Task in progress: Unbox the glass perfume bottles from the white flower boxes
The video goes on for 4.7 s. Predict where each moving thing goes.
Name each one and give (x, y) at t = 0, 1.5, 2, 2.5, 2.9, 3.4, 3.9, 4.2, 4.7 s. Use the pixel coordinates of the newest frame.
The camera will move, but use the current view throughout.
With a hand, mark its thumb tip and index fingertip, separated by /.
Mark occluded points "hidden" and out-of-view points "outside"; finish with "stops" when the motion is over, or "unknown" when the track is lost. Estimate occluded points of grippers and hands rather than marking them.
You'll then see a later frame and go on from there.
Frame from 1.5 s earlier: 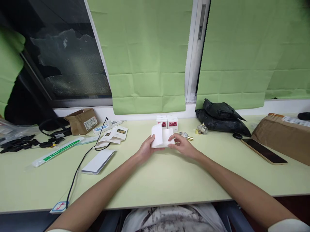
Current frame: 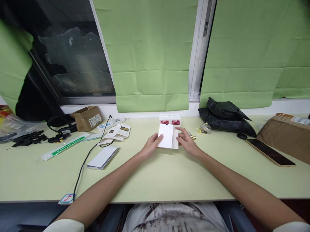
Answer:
white cardboard insert: (168, 137) (146, 142) (113, 154) (110, 155) (102, 155) stops
round glass perfume bottle: (188, 134) (188, 134) (185, 135) (185, 135) (185, 135) (184, 136) (184, 135) (181, 136) (169, 141)
gold perfume cap: (193, 137) (193, 137) hidden hidden hidden hidden hidden hidden (176, 138)
left hand: (164, 135)/(166, 136) (143, 142)/(140, 139) (110, 153)/(105, 151) (108, 151)/(97, 149) (99, 151)/(88, 152) (116, 134)/(110, 132) (148, 130)/(145, 127) (169, 141)/(168, 133) (171, 148)/(170, 134)
right hand: (175, 137)/(175, 129) (172, 142)/(171, 143) (184, 136)/(187, 131) (183, 139)/(188, 135) (184, 140)/(188, 134) (183, 139)/(188, 134) (185, 138)/(188, 134) (183, 140)/(183, 132) (174, 147)/(173, 133)

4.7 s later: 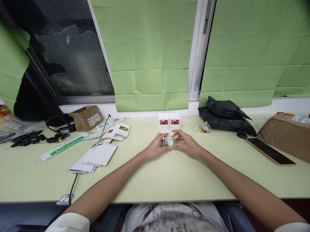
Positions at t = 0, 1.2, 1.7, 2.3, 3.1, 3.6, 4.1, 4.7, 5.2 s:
small gold spray nozzle: hidden hidden hidden (172, 138) (169, 136) (170, 136) (180, 131) (185, 140) (185, 140)
left hand: (171, 147)/(169, 134) (174, 147)/(171, 145) (174, 147)/(173, 143) (173, 146)/(172, 141) (171, 145)/(169, 139) (172, 146)/(171, 140) (172, 146)/(171, 141) (161, 134)/(164, 135) (161, 134)/(162, 136)
right hand: (174, 146)/(172, 132) (174, 140)/(170, 137) (175, 136)/(171, 132) (178, 133)/(173, 131) (182, 141)/(177, 134) (173, 138)/(170, 134) (182, 131)/(180, 131) (187, 138)/(185, 137) (171, 144)/(169, 140)

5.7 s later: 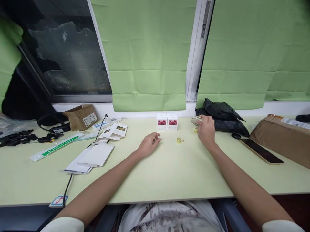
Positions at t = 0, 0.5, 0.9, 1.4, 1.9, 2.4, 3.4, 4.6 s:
round glass perfume bottle: (197, 121) (210, 130) (207, 130) (205, 129) (208, 128) stops
right hand: (199, 121)/(200, 117) (214, 127)/(216, 126) (209, 128)/(211, 127) (206, 125)/(207, 122) (203, 131)/(201, 131) (204, 133)/(197, 129) (198, 132)/(192, 128) (181, 139)/(178, 140)

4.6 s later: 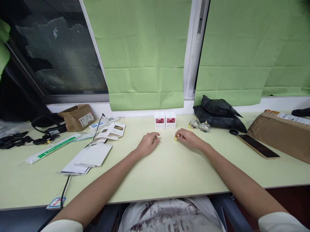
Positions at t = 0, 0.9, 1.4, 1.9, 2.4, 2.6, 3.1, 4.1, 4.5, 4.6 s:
gold perfume cap: (176, 137) (200, 130) stops
left hand: (158, 139)/(160, 137) (158, 139)/(160, 137) (159, 140)/(160, 137) (158, 140)/(160, 137) (158, 139)/(159, 136) (157, 135)/(156, 129) (157, 132)/(152, 121) (157, 129)/(154, 122) (159, 130)/(160, 125) (159, 130)/(160, 125)
right hand: (179, 137)/(176, 138) (201, 129)/(201, 128) (204, 131)/(203, 130) (205, 130)/(202, 131) (192, 131)/(193, 133) (180, 134)/(180, 132) (179, 135)/(178, 133) stops

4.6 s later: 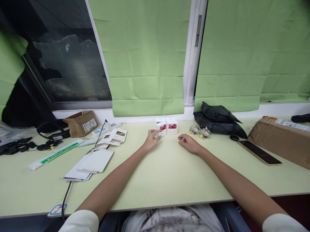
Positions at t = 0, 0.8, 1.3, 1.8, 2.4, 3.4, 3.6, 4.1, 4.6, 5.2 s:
white box with red flower print: (162, 129) (163, 136) (166, 145) (166, 147) (166, 147) (163, 144) (162, 144) (162, 144) (163, 146) (158, 147)
white cardboard insert: hidden hidden hidden hidden hidden hidden hidden (169, 142) (172, 145) (174, 146)
left hand: (161, 136)/(162, 131) (160, 141)/(157, 138) (162, 151)/(169, 142) (169, 160)/(169, 144) (170, 158)/(169, 139) (166, 150)/(165, 137) (165, 149)/(164, 136) (166, 152)/(164, 135) (167, 154)/(166, 137) (161, 155)/(161, 142)
right hand: (180, 142)/(178, 139) (177, 142)/(177, 142) (171, 142)/(172, 147) (172, 145)/(170, 146) (172, 147)/(169, 146) (176, 139)/(171, 137) (174, 141)/(173, 144) (171, 143)/(172, 147) (173, 145)/(175, 147) (182, 146)/(185, 147)

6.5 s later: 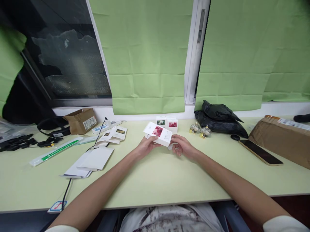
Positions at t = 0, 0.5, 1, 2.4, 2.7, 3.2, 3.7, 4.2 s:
left hand: (158, 137)/(160, 132) (160, 138)/(161, 133) (158, 135)/(160, 132) (156, 132)/(158, 130) (156, 132)/(158, 132) (156, 134)/(157, 131) (158, 135)/(161, 133) (162, 141)/(164, 139)
right hand: (171, 139)/(169, 139) (172, 138)/(169, 138) (174, 141)/(171, 139) (171, 143)/(167, 141) (170, 146)/(166, 145) (172, 138)/(170, 140) (171, 141)/(170, 141) (173, 137)/(173, 137)

